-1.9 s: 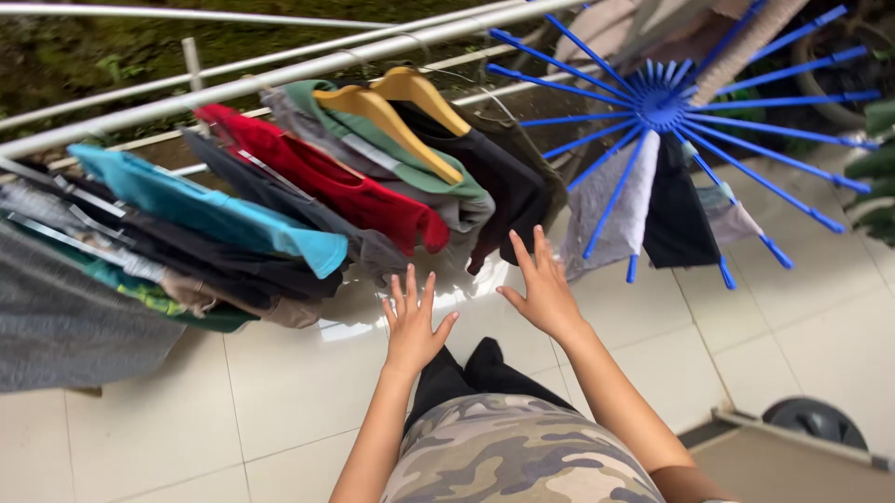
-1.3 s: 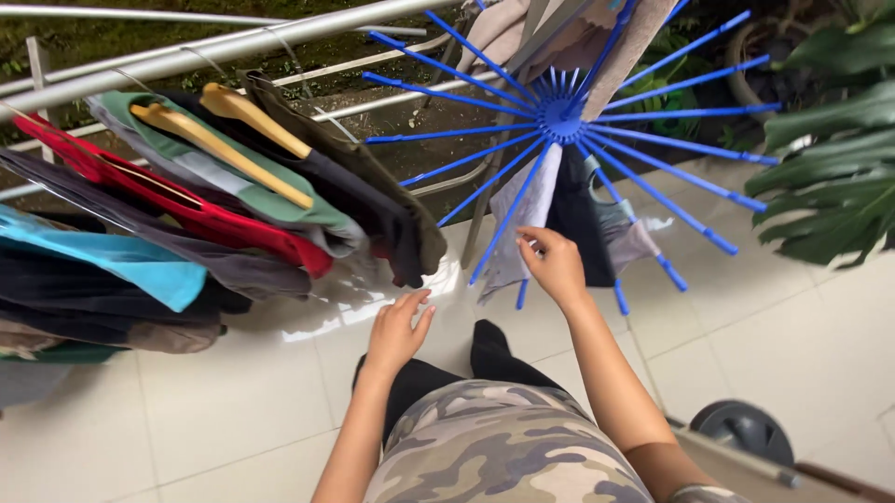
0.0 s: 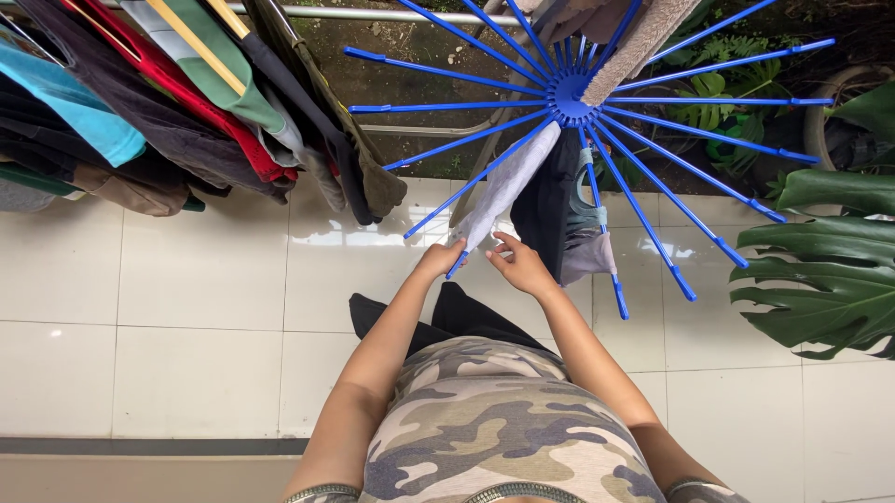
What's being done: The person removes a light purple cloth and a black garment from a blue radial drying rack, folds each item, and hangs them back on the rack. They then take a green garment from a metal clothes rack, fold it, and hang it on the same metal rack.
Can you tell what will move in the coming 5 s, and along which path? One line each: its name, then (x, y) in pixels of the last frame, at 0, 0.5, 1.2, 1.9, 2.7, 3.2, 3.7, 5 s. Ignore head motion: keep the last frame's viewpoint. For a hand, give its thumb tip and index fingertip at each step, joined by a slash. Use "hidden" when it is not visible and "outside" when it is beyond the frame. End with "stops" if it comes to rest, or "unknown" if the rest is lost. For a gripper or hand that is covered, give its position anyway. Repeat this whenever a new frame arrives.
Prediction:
light purple floral cloth: (503, 189) (508, 188) (490, 195) (460, 249) (454, 263) (354, 323) (278, 360) (407, 327)
left hand: (467, 242)/(463, 260) (471, 243)/(468, 248) (446, 226)/(447, 227) (389, 249)/(395, 251) (392, 286)/(381, 278) (290, 333)/(277, 329) (174, 372)/(160, 369) (362, 299)/(348, 287)
right hand: (489, 255)/(494, 234) (486, 257)/(492, 238) (491, 253)/(493, 234) (511, 184)/(522, 192) (499, 207)/(501, 211) (446, 267)/(445, 255) (449, 245)/(446, 247) (483, 264)/(480, 251)

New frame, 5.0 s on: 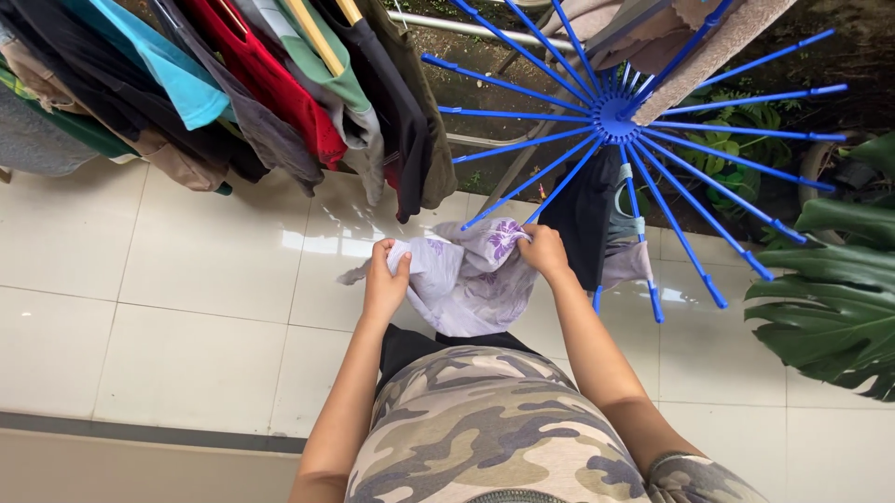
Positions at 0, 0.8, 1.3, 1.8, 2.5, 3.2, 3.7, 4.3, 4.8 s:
light purple floral cloth: (461, 277) (454, 253) (431, 266) (379, 257) (307, 255) (276, 271) (364, 256) (429, 249) (432, 254)
left hand: (408, 255)/(394, 243) (405, 264)/(383, 249) (373, 272)/(352, 250) (356, 271)/(359, 273) (278, 256)/(279, 236) (256, 272)/(262, 254) (328, 254)/(336, 242) (394, 250)/(400, 253) (399, 263)/(403, 265)
right hand: (521, 240)/(518, 229) (523, 217)/(520, 211) (455, 228)/(446, 213) (386, 239)/(381, 226) (347, 264)/(345, 269) (463, 223)/(470, 225) (495, 243)/(496, 241) (618, 190)/(616, 185) (611, 166)/(606, 158)

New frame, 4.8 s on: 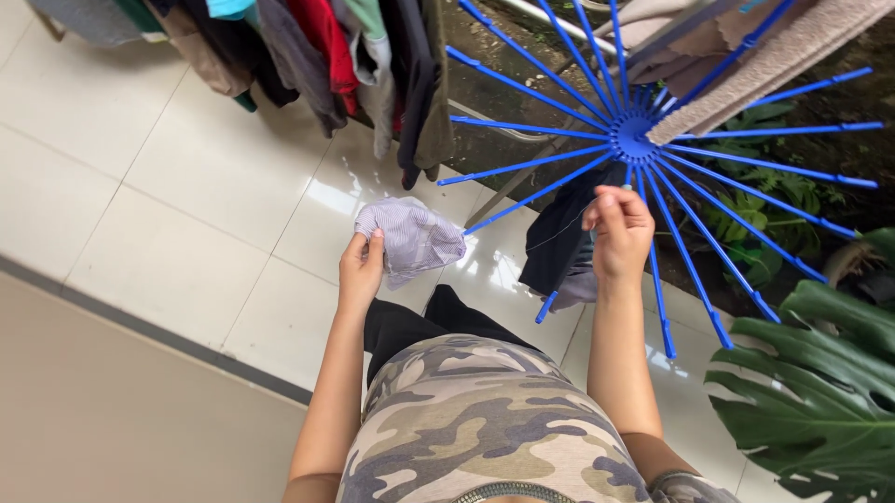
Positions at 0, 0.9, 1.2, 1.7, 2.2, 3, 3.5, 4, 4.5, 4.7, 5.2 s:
light purple floral cloth: (411, 236) (386, 260) (359, 241) (348, 220) (326, 202) (282, 249) (259, 214) (305, 220) (256, 238) (243, 242) (286, 245)
left hand: (375, 236)/(379, 240) (316, 267)/(321, 274) (287, 255)/(265, 229) (247, 235)/(239, 214) (232, 211)/(196, 166) (252, 215)/(233, 166) (217, 181)/(182, 134) (218, 198)/(190, 149) (201, 203)/(172, 155) (224, 209)/(200, 160) (176, 224)/(148, 177)
right hand: (603, 196)/(601, 187) (461, 192)/(455, 197) (437, 170)/(430, 177) (420, 174)/(434, 156) (449, 173)/(451, 170) (375, 216)/(373, 217) (462, 236)/(468, 229) (378, 192)/(379, 195) (431, 234)/(438, 222) (384, 222)/(399, 206) (377, 187)/(373, 183)

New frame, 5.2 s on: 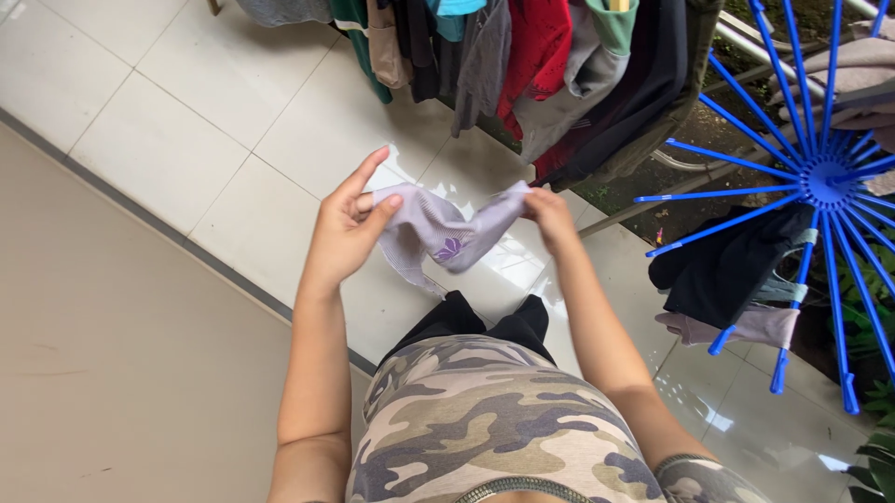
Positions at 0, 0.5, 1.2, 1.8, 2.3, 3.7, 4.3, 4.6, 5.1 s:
light purple floral cloth: (447, 236) (480, 199) (547, 197) (535, 180) (515, 184) (505, 205) (524, 190) stops
left hand: (396, 201)/(382, 152) (367, 182)/(338, 141) (430, 188)/(433, 187) (422, 152)/(416, 116) (403, 159)/(376, 118) (379, 183)/(377, 179) (386, 147)/(387, 143) (397, 145)/(397, 142) (392, 131)/(391, 125)
right hand: (522, 194)/(518, 189) (598, 153)/(588, 164) (670, 148)/(657, 147) (679, 169)/(690, 144) (675, 154)/(691, 140) (649, 166)/(652, 160) (692, 148)/(691, 151) (700, 159)/(699, 159) (673, 178)/(680, 173)

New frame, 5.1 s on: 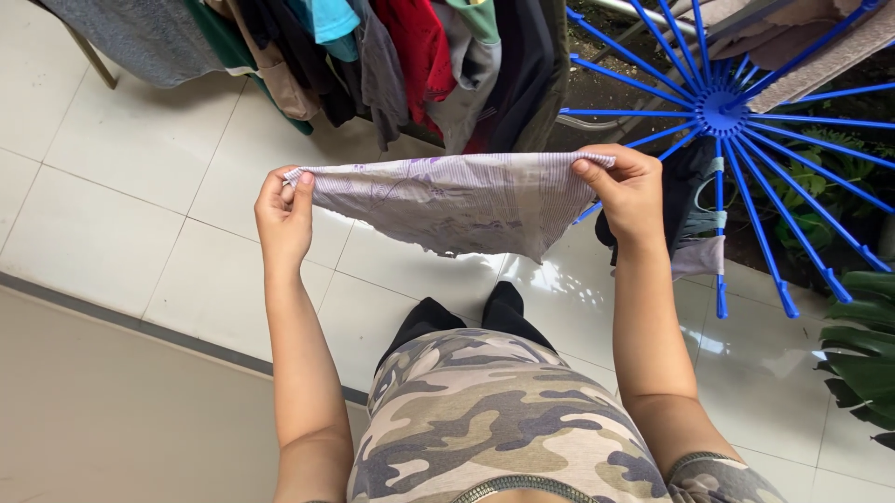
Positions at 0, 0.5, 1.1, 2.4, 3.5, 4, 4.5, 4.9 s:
light purple floral cloth: (450, 201) (517, 229) (507, 220) (495, 222) (527, 233) (494, 253) (462, 266) (461, 259)
left hand: (304, 177)/(303, 172) (520, 221)/(518, 178) (534, 196)/(542, 188) (428, 264)/(428, 280) (469, 280)/(474, 295) (420, 297)/(423, 291) (392, 292)/(393, 279) (368, 293)/(366, 280)
right hand: (573, 159)/(578, 154) (520, 199)/(518, 190) (519, 244)/(520, 230) (529, 208)/(528, 206) (580, 184)/(573, 177) (539, 187)/(531, 190) (526, 204)/(521, 199) (547, 182)/(542, 187)

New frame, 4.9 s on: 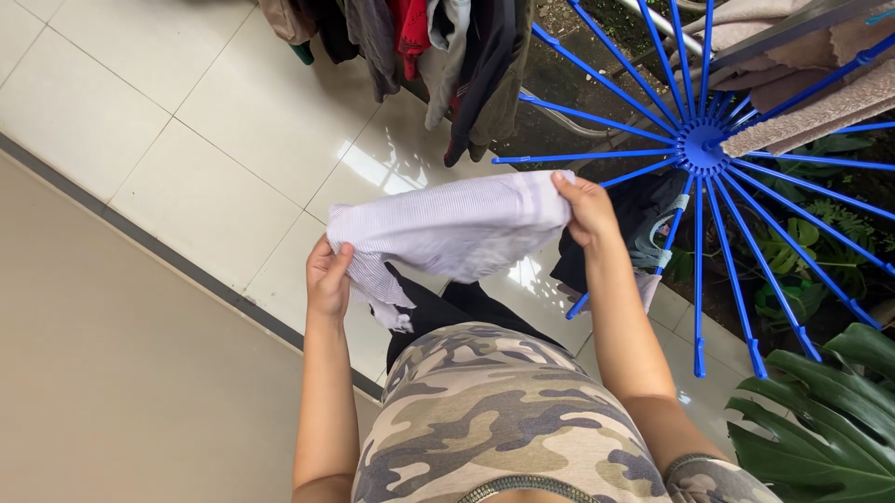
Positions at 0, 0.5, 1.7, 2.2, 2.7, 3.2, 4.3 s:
light purple floral cloth: (447, 231) (467, 252) (455, 232) (529, 218) (557, 209) (563, 206) (538, 208)
left hand: (346, 241)/(347, 228) (398, 271)/(395, 273) (356, 243)/(354, 235) (458, 242)/(453, 236) (496, 239)/(488, 235) (497, 242)/(496, 236) (436, 221)/(443, 212)
right hand: (551, 175)/(545, 179) (531, 188)/(523, 189) (549, 204)/(546, 205) (617, 185)/(618, 184) (648, 178)/(649, 179) (653, 181)/(658, 169) (553, 285)/(564, 278)

